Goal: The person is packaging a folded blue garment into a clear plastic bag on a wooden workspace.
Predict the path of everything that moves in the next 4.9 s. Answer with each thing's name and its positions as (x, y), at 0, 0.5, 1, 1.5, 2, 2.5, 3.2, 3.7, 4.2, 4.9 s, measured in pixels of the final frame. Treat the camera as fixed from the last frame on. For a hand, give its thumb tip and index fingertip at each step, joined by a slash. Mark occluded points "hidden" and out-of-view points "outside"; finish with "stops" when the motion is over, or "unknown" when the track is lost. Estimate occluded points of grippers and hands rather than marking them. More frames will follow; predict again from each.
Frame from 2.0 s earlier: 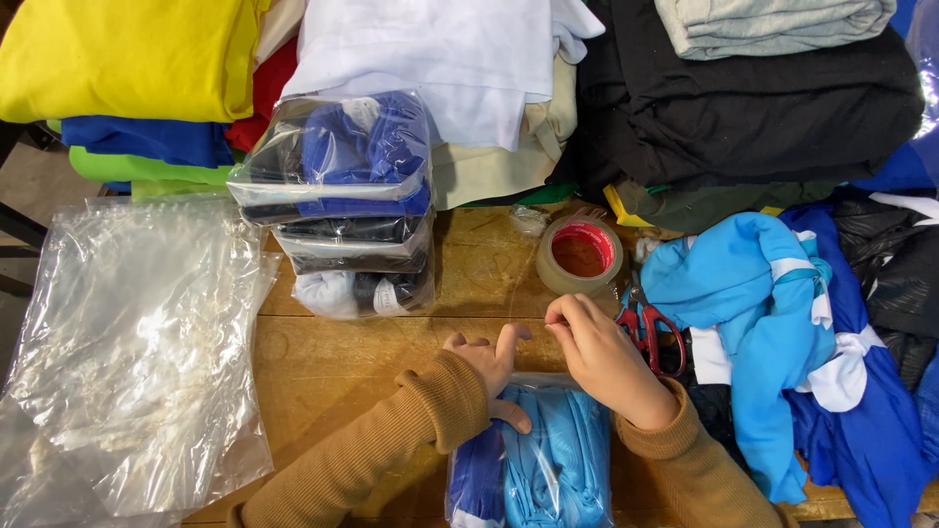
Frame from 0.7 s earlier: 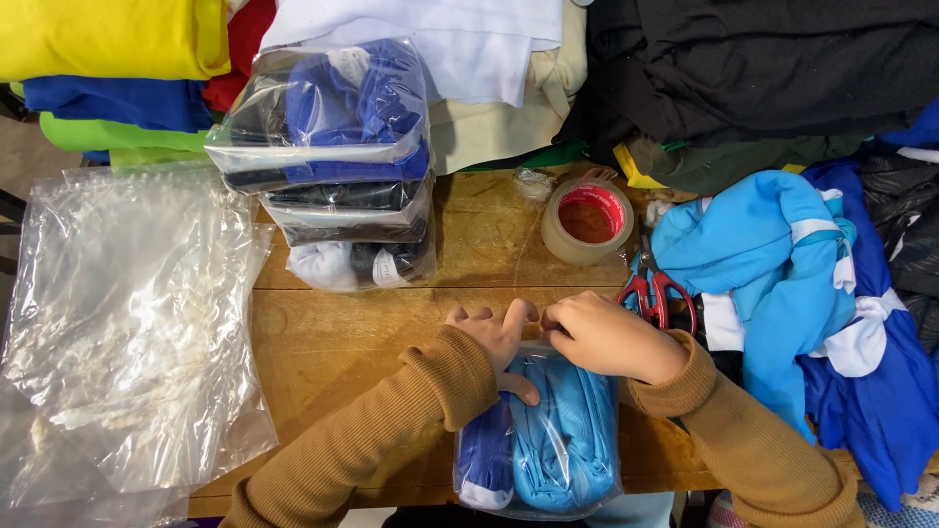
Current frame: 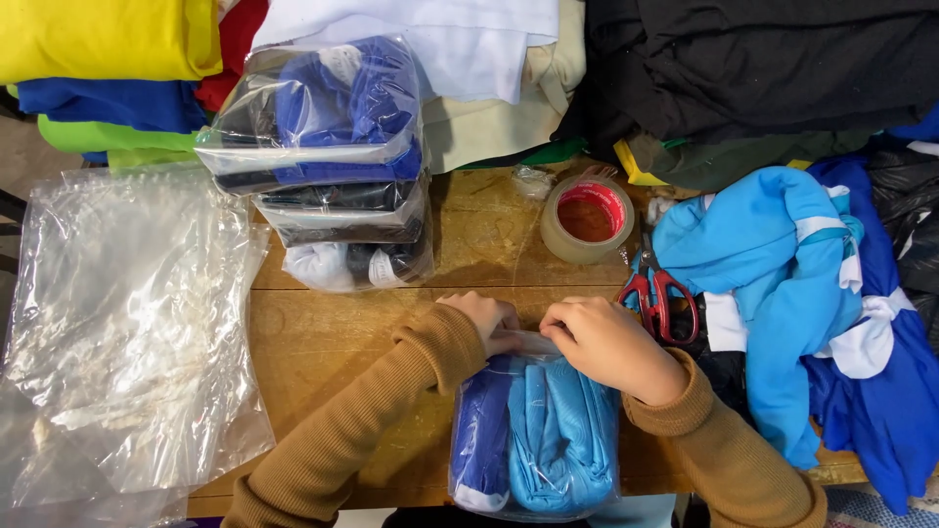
right hand: (552, 327)/(549, 339) (546, 313)/(538, 311) (576, 348)/(569, 331) (550, 315)/(544, 320) (548, 311)/(545, 316) (549, 309)/(547, 315) (548, 309)/(548, 315) (594, 266)/(593, 270) (598, 234)/(594, 234) (600, 243)/(592, 221)

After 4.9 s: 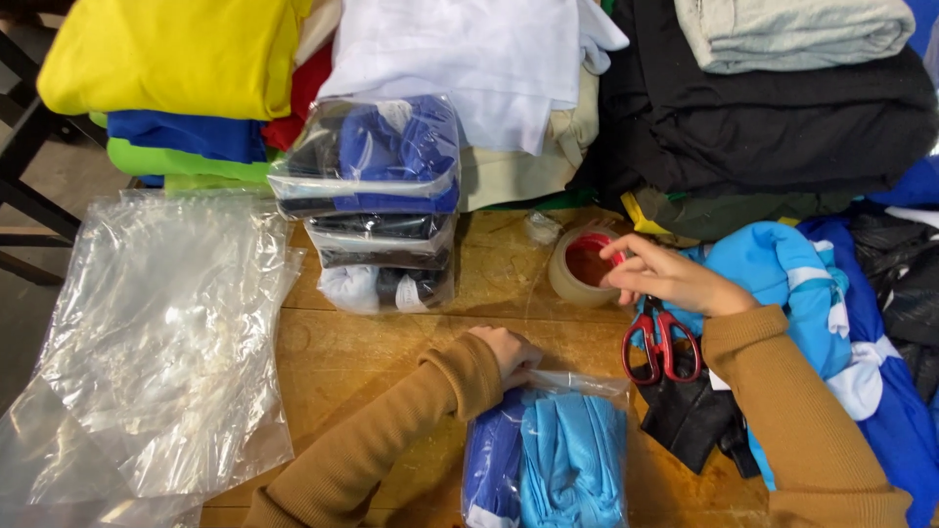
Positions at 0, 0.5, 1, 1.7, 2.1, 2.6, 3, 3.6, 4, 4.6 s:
left hand: (532, 379)/(520, 375) (534, 375)/(532, 366) (512, 369)/(508, 360) (503, 365)/(518, 374) (455, 383)/(491, 366) (539, 376)/(525, 373) (537, 379)/(527, 367) (530, 377)/(527, 347) (530, 382)/(526, 375) (525, 386)/(521, 377)
right hand: (611, 278)/(603, 260) (575, 382)/(570, 370) (577, 375)/(566, 369) (616, 387)/(578, 375) (624, 393)/(575, 376) (617, 390)/(575, 381) (608, 392)/(578, 386) (573, 380)/(557, 362) (570, 379)/(553, 365) (577, 383)/(560, 388)

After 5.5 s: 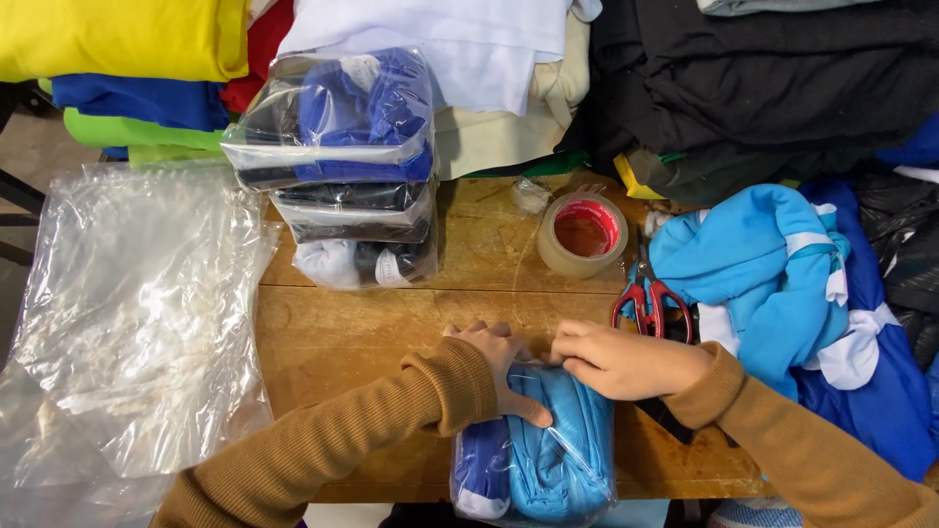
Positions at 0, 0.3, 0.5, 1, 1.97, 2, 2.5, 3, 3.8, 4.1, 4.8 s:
left hand: (552, 428)/(523, 362) (551, 428)/(527, 354) (545, 390)/(521, 355) (541, 388)/(521, 364) (540, 388)/(521, 365) (540, 388)/(521, 365) (544, 386)/(525, 362) (544, 390)/(525, 357) (542, 395)/(527, 327) (540, 393)/(525, 328) (544, 387)/(523, 354)
right hand: (567, 364)/(558, 376) (551, 408)/(550, 363) (547, 413)/(552, 359) (568, 364)/(552, 329) (598, 248)/(596, 251) (598, 248)/(596, 250) (583, 284)/(571, 278) (548, 337)/(538, 347) (547, 336)/(543, 354) (547, 343)/(540, 363) (539, 364)/(539, 366)

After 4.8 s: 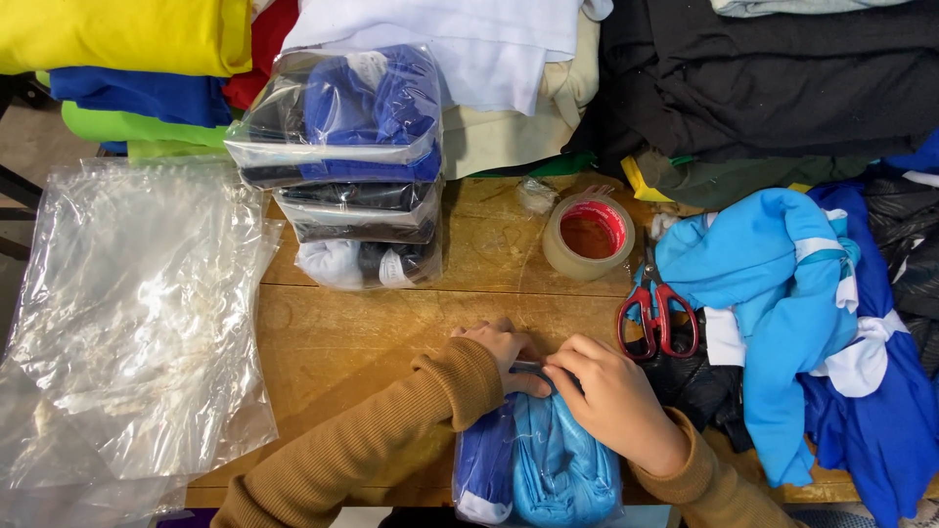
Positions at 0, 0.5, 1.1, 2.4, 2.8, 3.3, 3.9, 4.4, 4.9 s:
clear plastic bag of folded blue garments: (537, 443) (538, 444) (537, 446) (533, 440) (537, 334) (549, 305) stops
left hand: (552, 391)/(530, 357) (554, 393)/(529, 366) (554, 396)/(531, 365) (552, 393)/(540, 354) (546, 336)/(555, 303) (520, 364)/(557, 300) (567, 426)/(570, 386) (574, 408)/(565, 407) (551, 411)/(566, 403)
right hand: (549, 368)/(548, 370) (550, 380)/(548, 381) (572, 399)/(546, 394) (605, 401)/(589, 357) (606, 357)/(611, 337) (560, 410)/(556, 380) (565, 409)/(577, 377) (566, 413)/(574, 383) (556, 393)/(565, 383)

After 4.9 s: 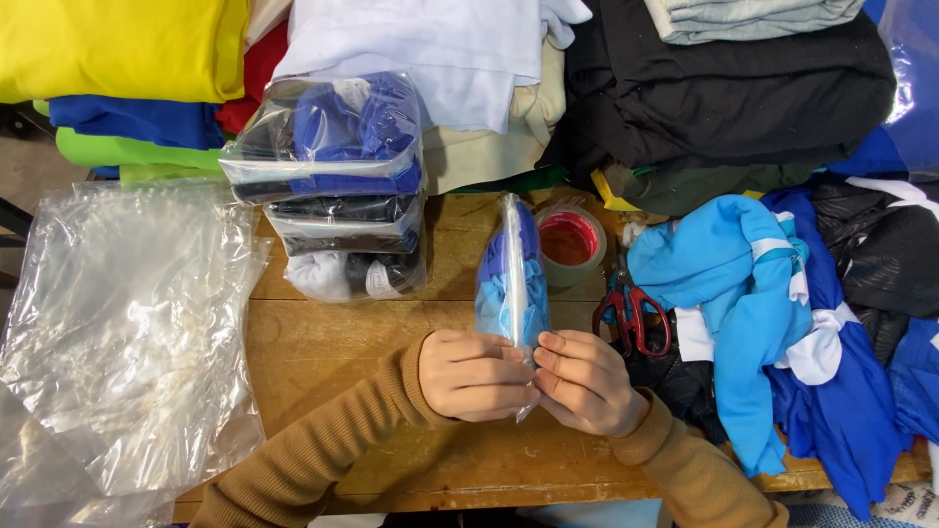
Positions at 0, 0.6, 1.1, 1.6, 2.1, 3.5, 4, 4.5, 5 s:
left hand: (524, 398)/(537, 390) (509, 371)/(522, 370) (511, 376)/(518, 375) (516, 373)/(515, 376) (510, 380)/(519, 381) (519, 376)/(512, 381) (515, 372)/(507, 379) (512, 373)/(513, 385) (508, 369)/(518, 374)
right hand: (530, 385)/(538, 375) (528, 384)/(527, 384) (526, 390)/(525, 396) (536, 382)/(533, 382) (536, 382)/(543, 386) (526, 390)/(542, 396) (537, 382)/(531, 388) (537, 385)/(538, 380) (548, 375)/(541, 374)

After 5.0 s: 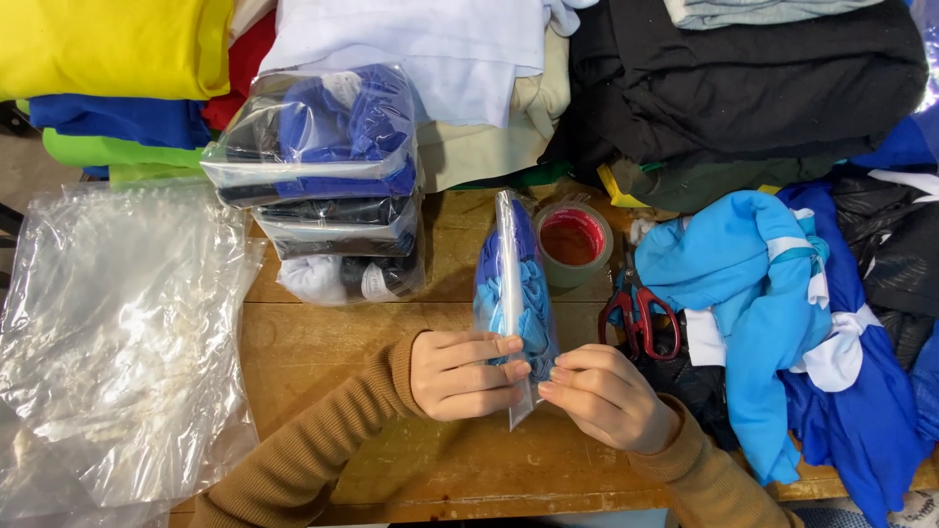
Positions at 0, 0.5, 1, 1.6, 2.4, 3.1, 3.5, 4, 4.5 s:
left hand: (508, 381)/(520, 386) (515, 387)/(521, 392) (517, 394)/(525, 391) (511, 396)/(512, 387) (516, 386)/(516, 388) (519, 395)/(512, 401) (520, 397)/(510, 399) (521, 400)/(540, 352) (524, 405)/(546, 387)
right hand: (551, 385)/(544, 385) (547, 387)/(549, 390) (527, 397)/(533, 399) (532, 399)/(533, 401) (533, 396)/(524, 400) (525, 404)/(535, 403) (528, 408)/(539, 397) (526, 395)/(536, 387) (640, 246)/(631, 230)

